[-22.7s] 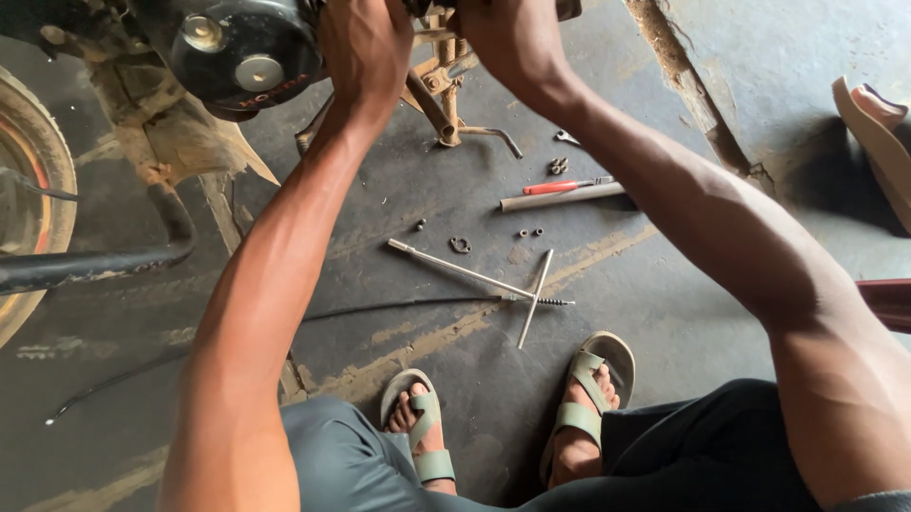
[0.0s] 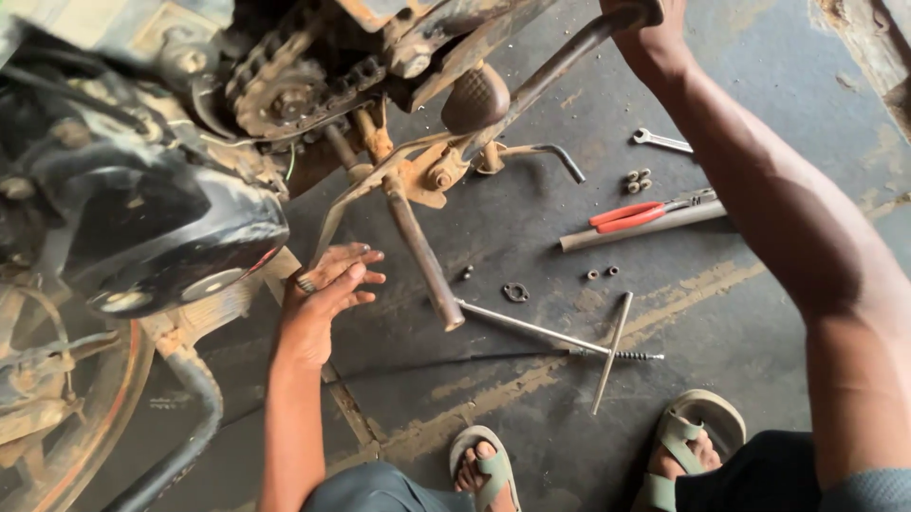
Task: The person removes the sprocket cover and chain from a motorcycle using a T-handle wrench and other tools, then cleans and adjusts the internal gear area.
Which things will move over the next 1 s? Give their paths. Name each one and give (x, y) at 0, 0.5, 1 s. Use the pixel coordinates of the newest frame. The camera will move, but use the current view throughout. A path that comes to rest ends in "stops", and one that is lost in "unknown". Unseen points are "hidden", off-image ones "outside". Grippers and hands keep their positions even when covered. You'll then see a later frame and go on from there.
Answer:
motorcycle drive chain: (335, 97) (338, 87) (342, 77)
toothed front sprocket: (289, 100) (291, 88) (294, 77)

